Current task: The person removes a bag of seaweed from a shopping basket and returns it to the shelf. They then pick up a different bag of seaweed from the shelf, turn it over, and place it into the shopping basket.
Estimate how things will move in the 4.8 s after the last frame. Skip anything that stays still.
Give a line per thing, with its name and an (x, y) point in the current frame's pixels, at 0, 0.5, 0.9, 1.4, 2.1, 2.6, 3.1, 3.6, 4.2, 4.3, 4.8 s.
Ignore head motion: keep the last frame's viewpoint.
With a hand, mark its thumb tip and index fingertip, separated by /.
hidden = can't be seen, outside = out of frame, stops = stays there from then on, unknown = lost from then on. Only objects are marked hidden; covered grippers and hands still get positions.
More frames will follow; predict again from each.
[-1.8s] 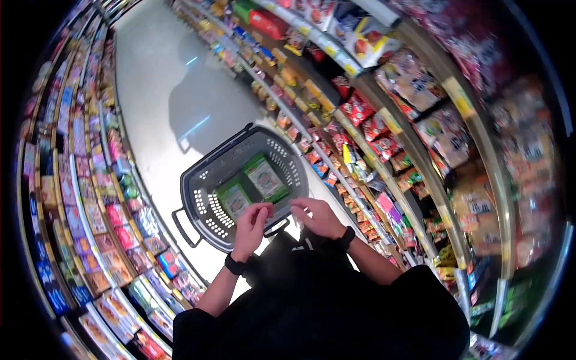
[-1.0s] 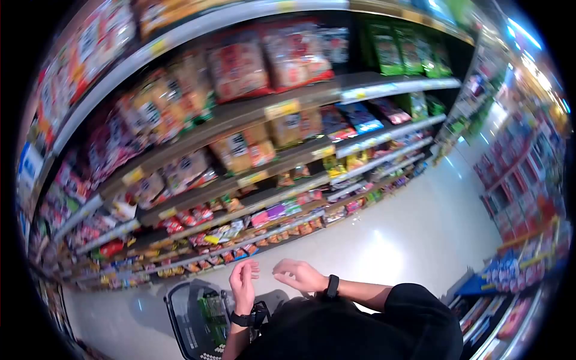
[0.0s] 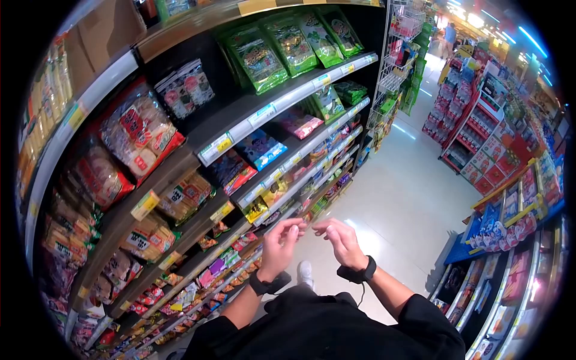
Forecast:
green seaweed bag: (258, 61) (258, 61) (258, 61) (258, 61) (256, 58) (255, 59) (243, 96) (202, 252) outside outside outside
left hand: (295, 227)/(300, 220) (284, 147)/(288, 144) (278, 106)/(281, 104) (266, 72)/(257, 71) (264, 72)/(252, 73) (258, 79)/(244, 74) (260, 131)/(234, 125) (250, 294)/(221, 296) outside outside outside
right hand: (328, 227)/(317, 228) (312, 149)/(304, 153) (302, 98)/(298, 97) (292, 62)/(290, 55) (285, 62)/(283, 58) (292, 60)/(286, 52) (272, 91)/(262, 85) (235, 235)/(215, 224) (212, 342)/(203, 344) (206, 345)/(197, 347) (173, 349)/(170, 351)

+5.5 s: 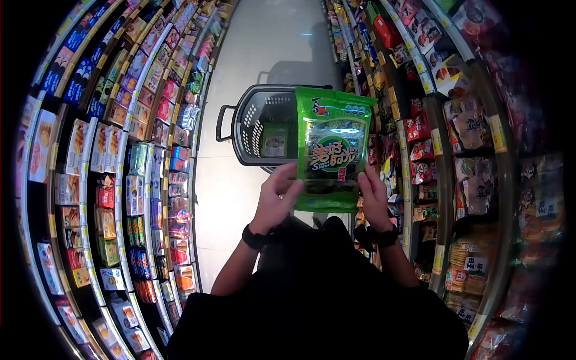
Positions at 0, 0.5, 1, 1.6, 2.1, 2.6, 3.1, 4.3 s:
green seaweed bag: (332, 150) (304, 122) (313, 108) (318, 94) (310, 100) (298, 98) (296, 90) (294, 67)
left hand: (300, 183)/(297, 163) (276, 147)/(274, 133) (292, 128)/(288, 118) (303, 109)/(298, 103) (290, 103)/(290, 100) (278, 104)/(277, 99) (274, 95)/(275, 89) (272, 80)/(269, 72)
right hand: (360, 175)/(359, 159) (327, 141)/(330, 129) (336, 118)/(336, 111) (341, 104)/(338, 100) (330, 106)/(330, 101) (317, 101)/(321, 98) (318, 93)/(318, 90) (322, 63)/(320, 61)

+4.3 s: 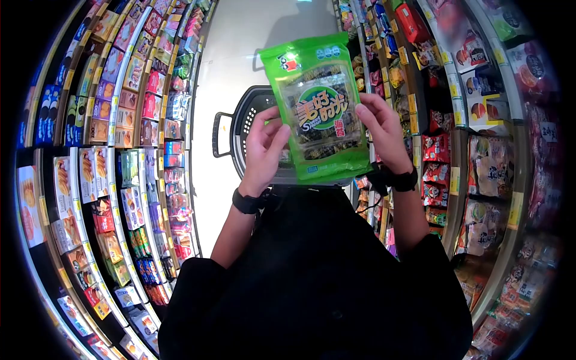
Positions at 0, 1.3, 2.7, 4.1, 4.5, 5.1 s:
green seaweed bag: (318, 109) (333, 120) (318, 141) stops
left hand: (287, 129)/(282, 110) (306, 130)/(304, 114) (305, 144)/(302, 140) (304, 139)/(302, 140) (307, 149)/(307, 149) (332, 163)/(336, 162)
right hand: (358, 109)/(353, 99) (360, 138)/(363, 119) (326, 140)/(330, 145) (326, 138)/(327, 140) (353, 152)/(351, 150) (406, 204)/(401, 199)

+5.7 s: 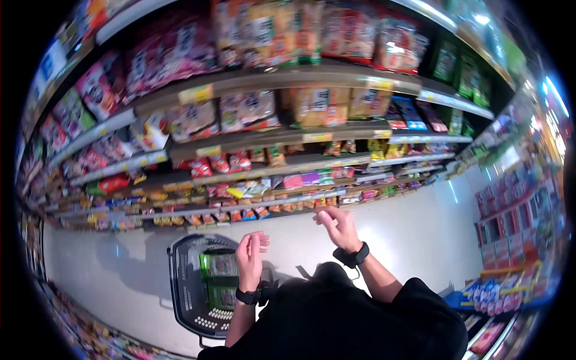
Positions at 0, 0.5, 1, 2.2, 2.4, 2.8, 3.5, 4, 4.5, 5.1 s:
left hand: (256, 236)/(263, 234) (360, 237)/(362, 238) (439, 226)/(438, 226) (479, 170)/(477, 170) (484, 171)/(483, 170) (481, 150)/(479, 148) (473, 78)/(471, 74) (458, 63)/(454, 58) (456, 65)/(448, 59) (458, 68)/(450, 63)
right hand: (319, 214)/(317, 213) (400, 240)/(392, 239) (454, 236)/(450, 231) (485, 182)/(483, 179) (491, 179)/(488, 176) (486, 162)/(482, 159) (485, 93)/(482, 88) (468, 70)/(463, 63) (458, 70)/(454, 63) (458, 70)/(453, 64)

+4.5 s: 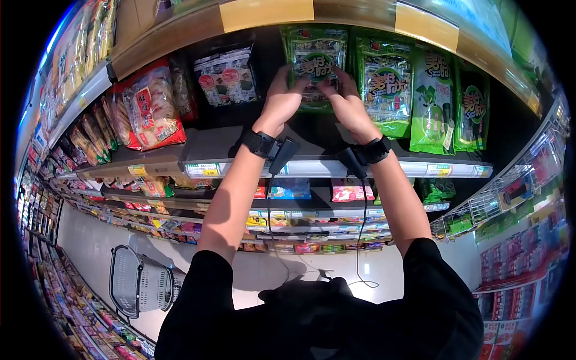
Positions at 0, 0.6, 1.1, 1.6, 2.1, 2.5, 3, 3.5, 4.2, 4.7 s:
green seaweed bag: (315, 68) (315, 67) (301, 79) (238, 131) (142, 248) (119, 294) (112, 304) (99, 285) (90, 276) (93, 273)
left hand: (307, 77)/(299, 67) (306, 82)/(301, 75) (280, 102)/(272, 89) (222, 195)/(209, 171) (155, 301)/(139, 284) (142, 332)/(129, 321) (128, 327)/(121, 323) (110, 303)/(105, 302) (97, 292)/(95, 290) (100, 288)/(99, 287)
right hand: (322, 85)/(333, 69) (321, 85)/(328, 73) (332, 95)/(336, 75) (309, 155)/(290, 126) (178, 277)/(167, 246) (137, 311)/(127, 289) (124, 303)/(114, 291) (106, 276)/(103, 270) (93, 272)/(91, 265) (94, 272)/(93, 264)

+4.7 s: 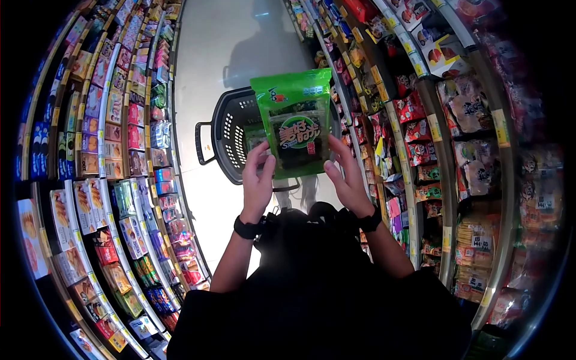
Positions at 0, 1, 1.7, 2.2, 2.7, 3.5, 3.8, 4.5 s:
left hand: (272, 159)/(267, 144) (285, 138)/(280, 135) (286, 136)/(282, 141) (286, 139)/(282, 145) (287, 139)/(284, 145) (286, 138)/(281, 142) (282, 142)/(282, 147) (293, 129)/(289, 128)
right hand: (326, 165)/(332, 138) (309, 129)/(313, 123) (300, 131)/(309, 132) (298, 134)/(307, 135) (300, 135)/(308, 135) (301, 132)/(310, 133) (303, 134)/(310, 133) (319, 124)/(317, 123)

